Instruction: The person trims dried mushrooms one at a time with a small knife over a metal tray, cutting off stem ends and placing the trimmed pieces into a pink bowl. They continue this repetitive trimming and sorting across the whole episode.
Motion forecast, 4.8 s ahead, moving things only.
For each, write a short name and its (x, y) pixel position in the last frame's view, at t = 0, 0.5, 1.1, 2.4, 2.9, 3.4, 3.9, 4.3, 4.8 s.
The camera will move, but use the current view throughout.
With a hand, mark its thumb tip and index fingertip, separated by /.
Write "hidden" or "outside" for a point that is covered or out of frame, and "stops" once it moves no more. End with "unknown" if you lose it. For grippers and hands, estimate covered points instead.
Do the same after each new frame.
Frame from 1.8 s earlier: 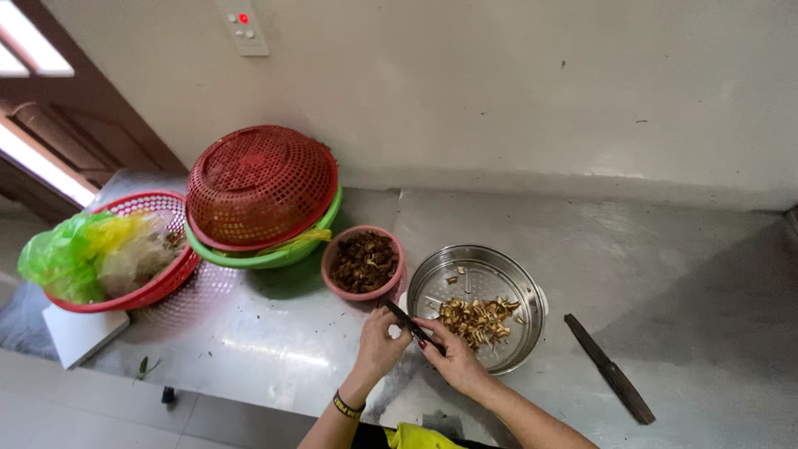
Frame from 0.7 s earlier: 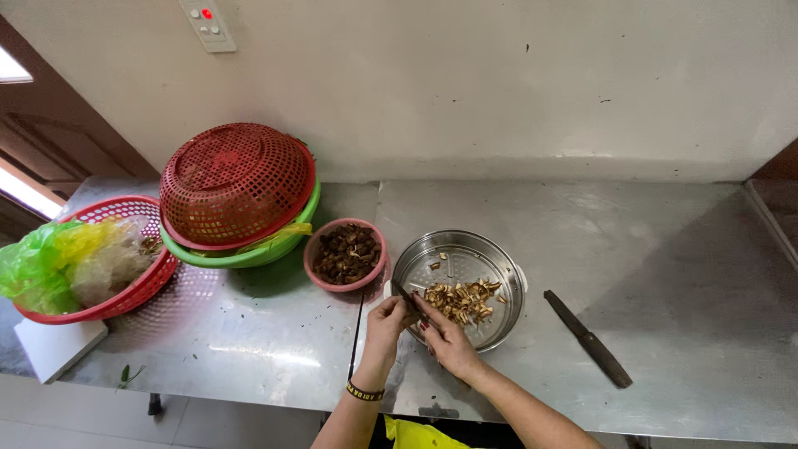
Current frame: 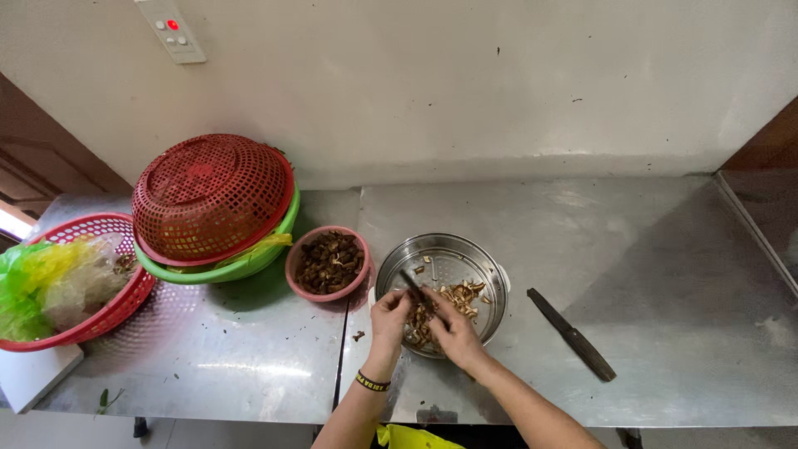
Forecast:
small dark-bladed knife: (431, 308) (441, 298) (438, 298) (443, 297) (438, 305) (452, 304) (455, 308) (454, 304) (420, 309)
dried brown mushroom: (414, 301) (416, 291) (416, 291) (425, 288) (425, 292) (422, 287) hidden hidden hidden
dried brown mushroom: hidden hidden hidden hidden hidden hidden hidden (305, 256) (391, 282)
left hand: (411, 288)/(416, 287) (415, 285)/(418, 286) (415, 287)/(416, 287) (426, 281)/(429, 282) (428, 283)/(431, 281) (422, 280)/(428, 277) (380, 268)/(378, 267) (318, 254)/(317, 255) (390, 269)/(391, 264)
right hand: (431, 317)/(428, 286) (436, 301)/(434, 273) (436, 300)/(429, 283) (443, 298)/(436, 282) (433, 307)/(433, 277) (452, 305)/(450, 280) (455, 313)/(452, 289) (455, 311)/(451, 288) (421, 316)/(415, 284)

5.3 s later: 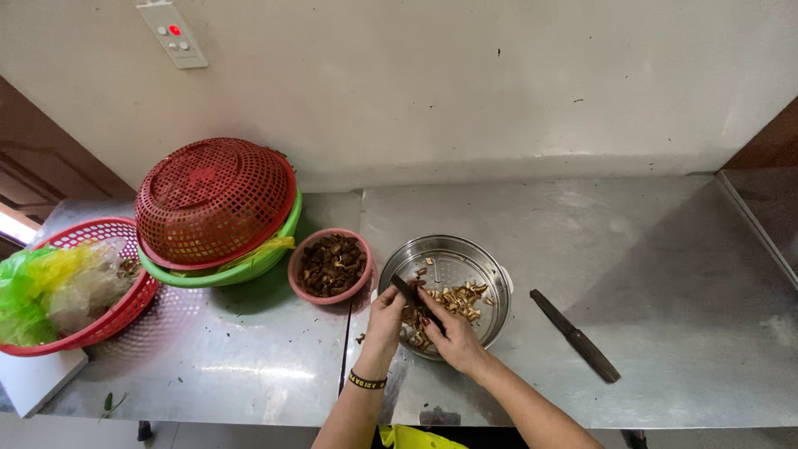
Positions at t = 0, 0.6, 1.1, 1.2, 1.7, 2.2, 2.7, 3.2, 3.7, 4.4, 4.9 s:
small dark-bladed knife: (429, 314) (449, 309) (428, 314) (427, 310) (431, 310) (432, 299) (429, 313) (435, 300) (426, 312) (444, 301) (428, 309)
right hand: (428, 324)/(422, 286) (439, 300)/(436, 277) (422, 319)/(418, 290) (421, 312)/(420, 289) (431, 311)/(428, 277) (431, 302)/(425, 283) (426, 322)/(418, 285) (436, 297)/(426, 284) (423, 318)/(415, 283) (447, 292)/(437, 277) (420, 313)/(418, 282)

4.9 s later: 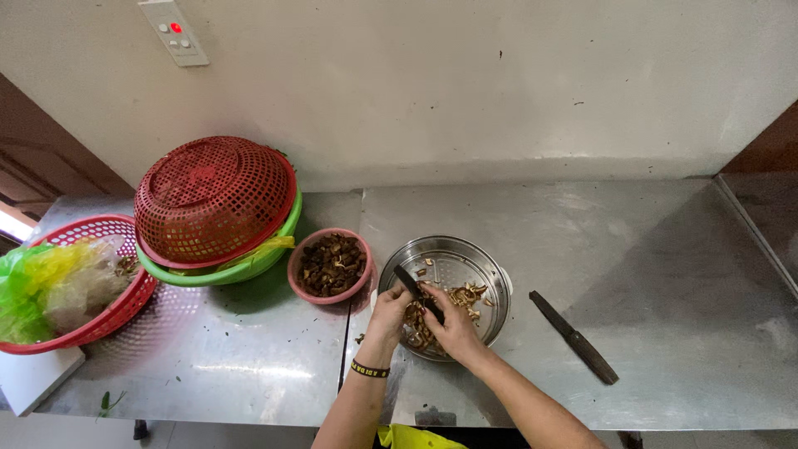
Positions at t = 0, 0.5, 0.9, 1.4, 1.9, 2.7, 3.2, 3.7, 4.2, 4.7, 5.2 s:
small dark-bladed knife: (431, 307) (434, 311) (434, 301) (438, 309) (440, 307) (458, 308) (451, 305) (440, 307) (451, 301) (442, 313) (439, 305)
right hand: (424, 310)/(421, 280) (433, 318)/(431, 283) (430, 296)/(423, 279) (434, 316)/(427, 281) (440, 309)/(433, 280) (457, 288)/(457, 312) (453, 294)/(439, 295) (438, 314)/(432, 281) (452, 291)/(442, 273) (435, 314)/(432, 287) (438, 303)/(428, 285)

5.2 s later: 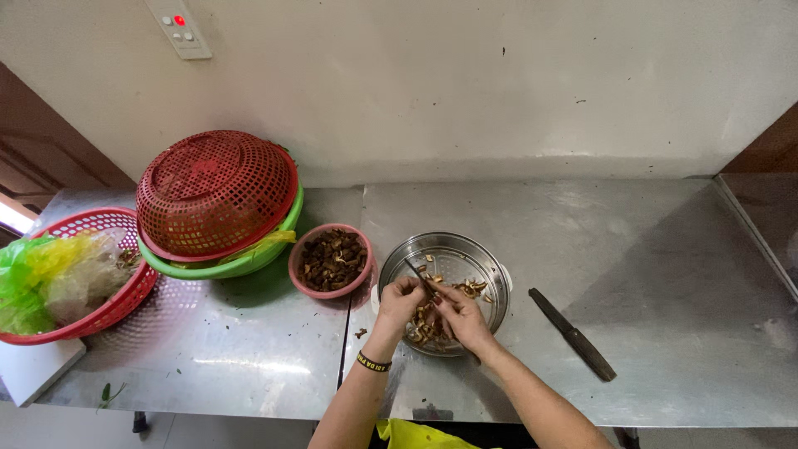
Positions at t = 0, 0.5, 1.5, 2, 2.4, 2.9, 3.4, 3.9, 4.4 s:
small dark-bladed knife: (439, 299) (448, 303) (454, 288) (463, 303) (426, 296) (427, 299) (441, 300) (455, 303) (445, 299)
dried brown mushroom: hidden hidden hidden (328, 253) (409, 279) (414, 280) (410, 282) (410, 285) (422, 295)
left hand: (425, 283)/(430, 280) (416, 279)/(423, 278) (367, 252)/(372, 249) (336, 257)/(331, 246) (409, 275)/(412, 266) (414, 283)/(417, 274) (405, 277)/(409, 269) (401, 282)/(410, 281) (419, 295)/(423, 290)
right hand: (438, 297)/(428, 279) (447, 304)/(443, 272) (451, 286)/(442, 267) (453, 290)/(445, 272) (423, 300)/(419, 269) (425, 307)/(421, 276) (440, 304)/(437, 274) (442, 290)/(433, 275) (432, 296)/(424, 278)

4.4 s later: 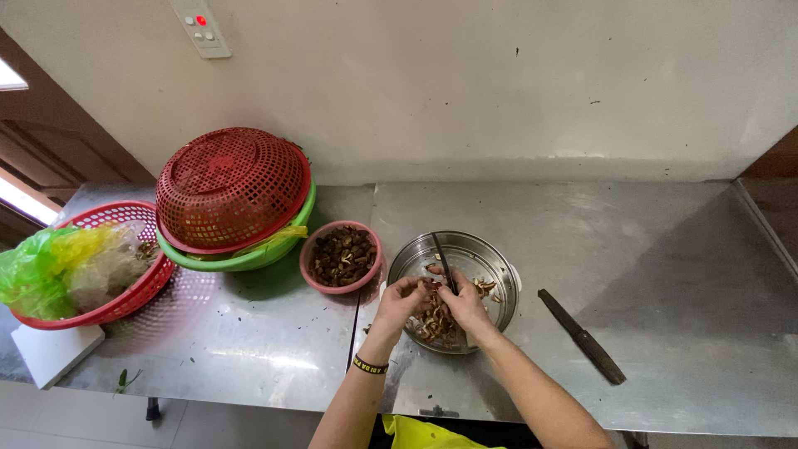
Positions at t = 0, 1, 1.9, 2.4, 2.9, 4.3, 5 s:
small dark-bladed knife: (453, 288) (459, 297) (438, 298) (447, 293) (448, 295) (464, 287) (437, 288)
dried brown mushroom: (430, 284) (370, 302) (420, 283) (416, 275) (422, 276) (418, 271) (423, 276)
left hand: (427, 284)/(431, 280) (388, 303)/(384, 288) (424, 273)/(426, 270) (415, 271)/(417, 268) (420, 275)/(421, 271) (413, 271)/(416, 268) (422, 273)/(424, 269)
right hand: (439, 285)/(432, 268) (448, 294)/(435, 274) (436, 301)/(434, 273) (445, 298)/(443, 267) (447, 288)/(441, 272) (455, 273)/(457, 252) (432, 290)/(427, 269)

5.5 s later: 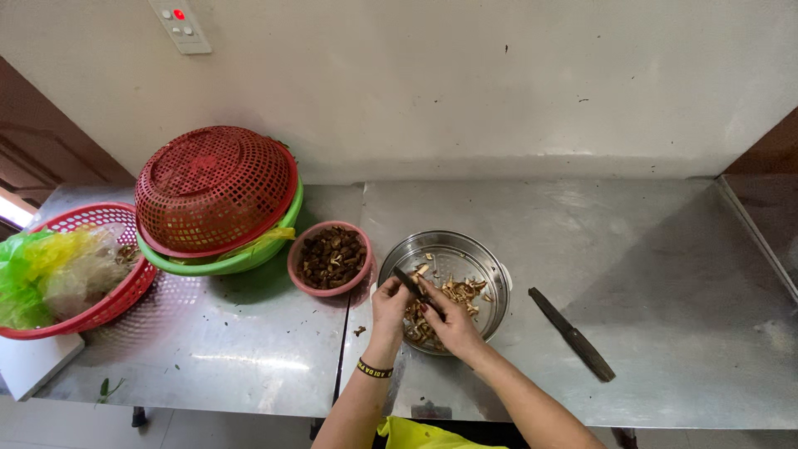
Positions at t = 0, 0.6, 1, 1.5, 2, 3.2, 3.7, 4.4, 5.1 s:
small dark-bladed knife: (430, 306) (437, 300) (464, 297) (435, 305) (436, 304) (438, 303) (456, 294) (433, 301) (434, 305)
left hand: (409, 277)/(412, 272) (416, 276)/(417, 271) (411, 278)/(414, 270) (421, 284)/(407, 268) (414, 286)/(405, 264) (421, 285)/(408, 263) (407, 283)/(399, 265) (414, 282)/(402, 262) (413, 286)/(402, 258)
right hand: (426, 305)/(423, 275) (431, 290)/(423, 275) (460, 285)/(457, 266) (427, 307)/(425, 279) (433, 306)/(430, 275) (428, 302)/(427, 274) (449, 287)/(449, 261) (423, 302)/(421, 279) (426, 307)/(424, 275)

